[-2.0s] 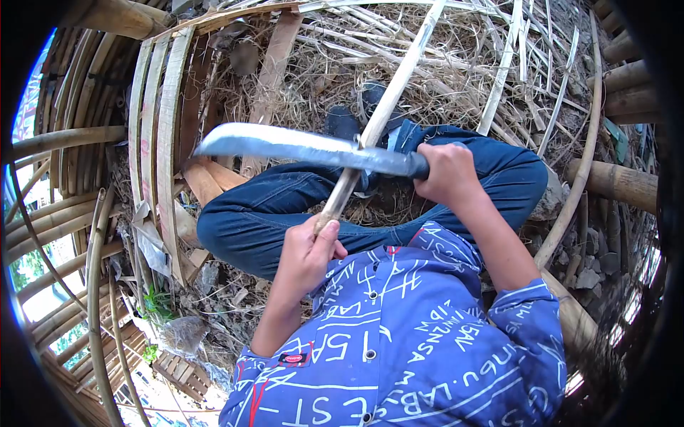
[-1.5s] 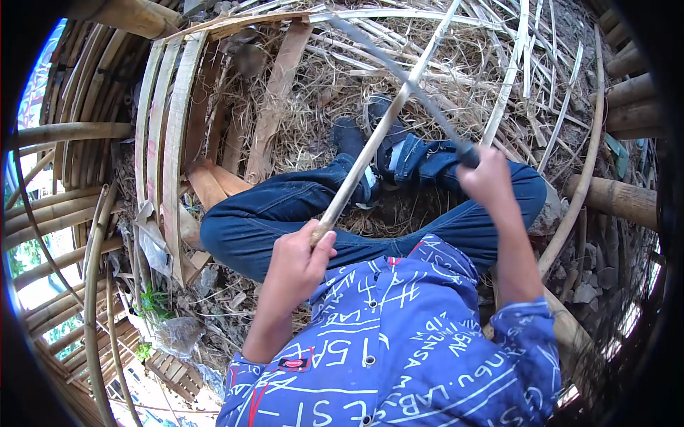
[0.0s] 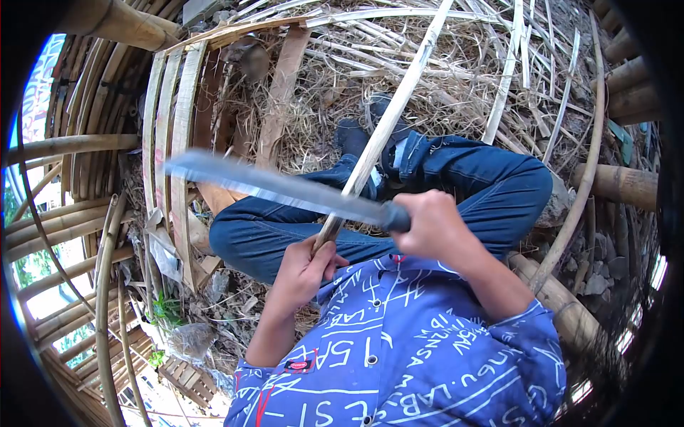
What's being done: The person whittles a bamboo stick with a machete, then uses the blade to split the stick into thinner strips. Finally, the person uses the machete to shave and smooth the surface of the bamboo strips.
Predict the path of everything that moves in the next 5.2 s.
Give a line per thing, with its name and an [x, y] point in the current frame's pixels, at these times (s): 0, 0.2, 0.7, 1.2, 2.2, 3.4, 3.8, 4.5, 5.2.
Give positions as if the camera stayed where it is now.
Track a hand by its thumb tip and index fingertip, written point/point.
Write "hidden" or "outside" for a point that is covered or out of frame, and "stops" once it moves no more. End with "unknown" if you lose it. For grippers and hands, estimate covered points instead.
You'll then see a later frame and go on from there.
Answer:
machete with dark handle: [291, 191] [302, 189] [419, 78] [317, 171] [399, 85] [355, 115] [412, 56] [458, 72] [462, 110]
long pale bamboo strip: [389, 120] [394, 120] [390, 128] [394, 120] [381, 115] [403, 98] [393, 96] [375, 111] [395, 124]
left hand: [332, 239]/[337, 250] [337, 241]/[343, 253] [334, 251]/[344, 264] [340, 232]/[345, 242] [318, 226]/[329, 236] [334, 241]/[337, 259] [322, 239]/[330, 256] [281, 274]/[292, 284] [292, 321]/[297, 320]
right hand: [398, 225]/[400, 216] [405, 220]/[409, 208] [478, 134]/[481, 129] [418, 207]/[422, 199] [467, 144]/[468, 138] [447, 150]/[450, 141] [468, 112]/[469, 106] [485, 125]/[488, 125] [469, 167]/[474, 172]

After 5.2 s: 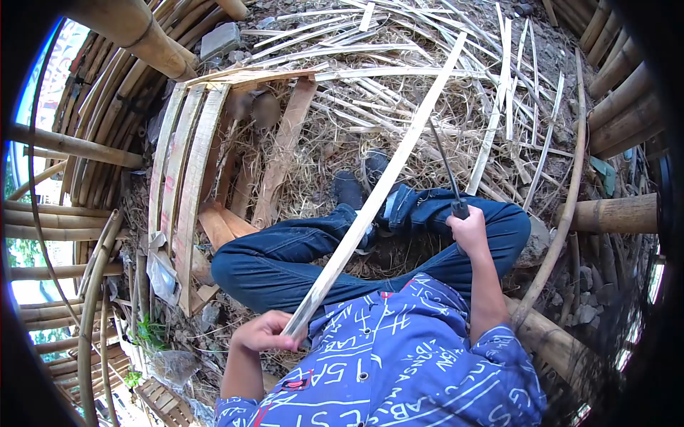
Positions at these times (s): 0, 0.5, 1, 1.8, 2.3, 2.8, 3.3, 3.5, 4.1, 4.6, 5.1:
machete with dark handle: [446, 165] [469, 156] [457, 195] [475, 124] [572, 159] [435, 170] [338, 187] [337, 190] [338, 184] [390, 165] [361, 181]
long pale bamboo strip: [387, 179] [437, 128] [419, 158] [423, 154] [433, 161] [423, 150] [417, 153] [418, 156] [414, 156] [397, 159] [398, 157]
left hand: [290, 343]/[293, 344] [349, 263]/[352, 279] [336, 242]/[337, 267] [334, 246]/[332, 269] [361, 266]/[364, 276] [349, 246]/[340, 249] [349, 244]/[340, 245] [352, 247]/[344, 249] [348, 247]/[338, 252] [321, 245]/[312, 249] [323, 246]/[313, 251]
right hand: [451, 215]/[455, 220] [460, 214]/[465, 216] [449, 228]/[452, 231] [441, 139]/[446, 141] [534, 156]/[537, 152] [425, 224]/[431, 223] [368, 246]/[380, 244] [369, 243]/[384, 244] [387, 232]/[411, 225] [427, 210]/[447, 207] [410, 230]/[431, 221]

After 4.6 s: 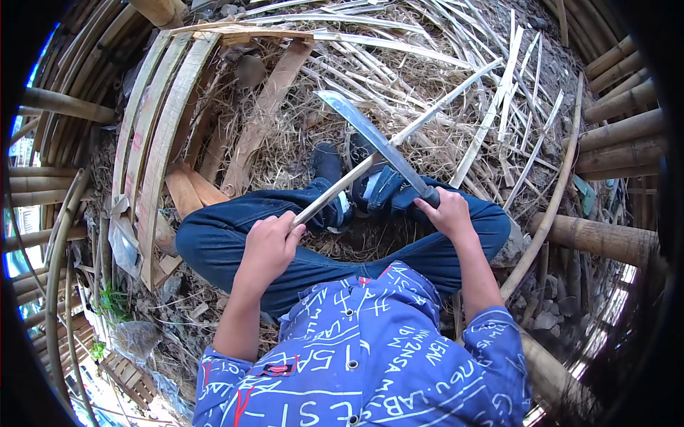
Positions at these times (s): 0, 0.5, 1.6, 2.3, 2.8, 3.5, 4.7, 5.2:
machete with dark handle: [382, 145] [348, 158] [372, 137] [375, 145] [393, 141] [394, 140] [395, 132] [402, 132]
long pale bamboo strip: [395, 141] [398, 140] [392, 142] [389, 154] [394, 158] [399, 158] stops
left hand: [301, 224]/[290, 228] [302, 226]/[292, 230] [292, 234]/[287, 229] [289, 258]/[280, 249] [267, 208]/[280, 175] [286, 198]/[285, 171] [321, 190]/[321, 171] [360, 239]/[363, 238]
right hand: [414, 199]/[433, 198] [395, 217]/[416, 210] [409, 186]/[430, 185] [408, 197]/[430, 197] [414, 198]/[428, 200] [417, 199]/[430, 202] [416, 193]/[430, 200] [420, 194]/[433, 201]

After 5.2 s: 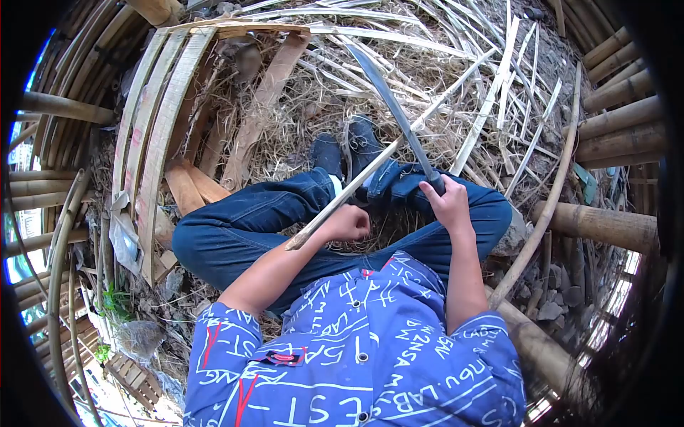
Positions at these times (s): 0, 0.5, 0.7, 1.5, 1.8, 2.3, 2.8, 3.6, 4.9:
machete with dark handle: [400, 118] [401, 116] [398, 119] [387, 128] [372, 111] [371, 77] [445, 50] [375, 85] [402, 55]
long pale bamboo strip: [398, 142] [398, 141] [398, 142] [387, 147] [386, 118] [406, 75] [324, 42] [413, 79] [399, 66]
left hand: [361, 228]/[364, 226] [342, 193]/[342, 187] [320, 169]/[329, 176] [362, 179]/[355, 190] [347, 172]/[342, 185] [368, 134]/[364, 142] [293, 115]/[295, 121] [363, 152]/[356, 159] [330, 212]/[329, 217]
right hand: [420, 179]/[434, 187] [422, 178]/[435, 186] [421, 180]/[436, 186] [417, 180]/[442, 185] [425, 150]/[461, 152] [434, 109]/[457, 105] [472, 96]/[484, 107] [447, 118]/[462, 111] [460, 100]/[479, 99]

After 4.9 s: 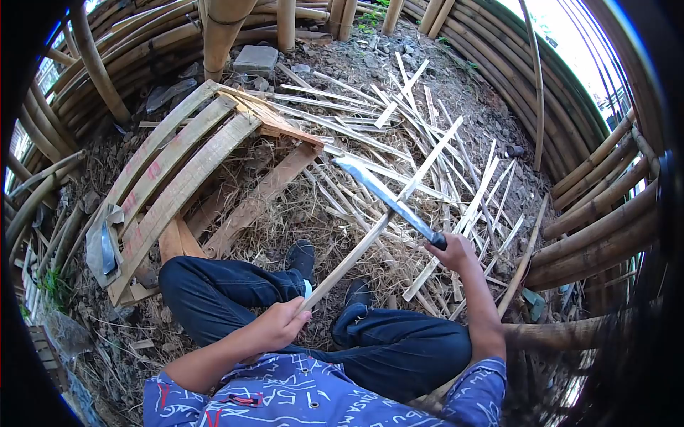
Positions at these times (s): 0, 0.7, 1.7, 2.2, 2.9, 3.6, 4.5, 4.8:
machete with dark handle: [390, 200] [392, 193] [416, 195] [385, 206] [410, 208] [459, 213] [502, 231] [500, 213]
long pale bamboo strip: [387, 217] [390, 219] [404, 240] [401, 235] [399, 250] [369, 273] [334, 204] [355, 227]
left hand: [309, 311]/[305, 314] [301, 315]/[294, 316] [289, 322]/[282, 322] [286, 312]/[277, 312] [265, 328]/[259, 325] [218, 348]/[212, 344] [205, 327]/[196, 318] [266, 312]/[253, 306]
right hand: [424, 244]/[440, 243] [426, 238]/[441, 236] [443, 238]/[457, 239] [420, 253]/[433, 248] [443, 248]/[454, 251] [473, 250]/[482, 256] [496, 259]/[493, 275] [490, 241]/[489, 256]

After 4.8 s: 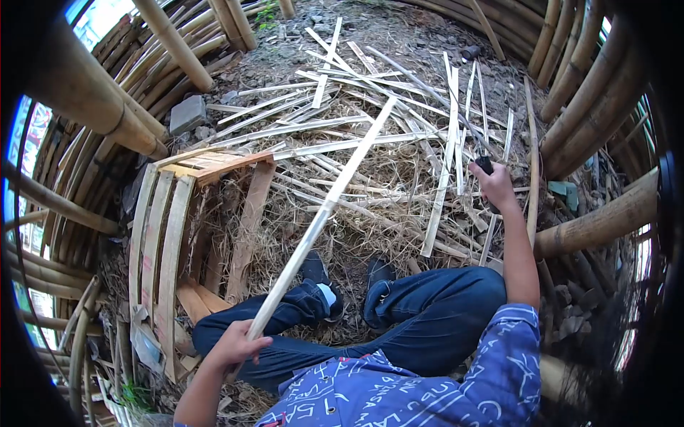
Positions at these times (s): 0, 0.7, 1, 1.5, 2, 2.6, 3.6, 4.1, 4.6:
machete with dark handle: [466, 126] [354, 206] [298, 257] [266, 301] [303, 255] [295, 281] [313, 241] [281, 292] [270, 297]
long pale bamboo strip: [317, 222] [324, 236] [314, 247] [318, 253] [325, 258] [319, 257] [310, 252] stops
left hand: [272, 338]/[261, 337] [293, 345]/[304, 333] [293, 345]/[295, 344] [309, 346]/[307, 349] [312, 355]/[311, 362] [304, 344]/[305, 355] [303, 340]/[303, 345] [302, 332]/[300, 336] [301, 334]/[300, 339]
right hand: [470, 161]/[480, 177] [374, 244]/[389, 241] [349, 299]/[365, 287] [314, 345]/[333, 332] [344, 294]/[364, 286] [339, 320]/[358, 311] [341, 283]/[356, 291] [318, 335]/[336, 337] [316, 335]/[339, 328]

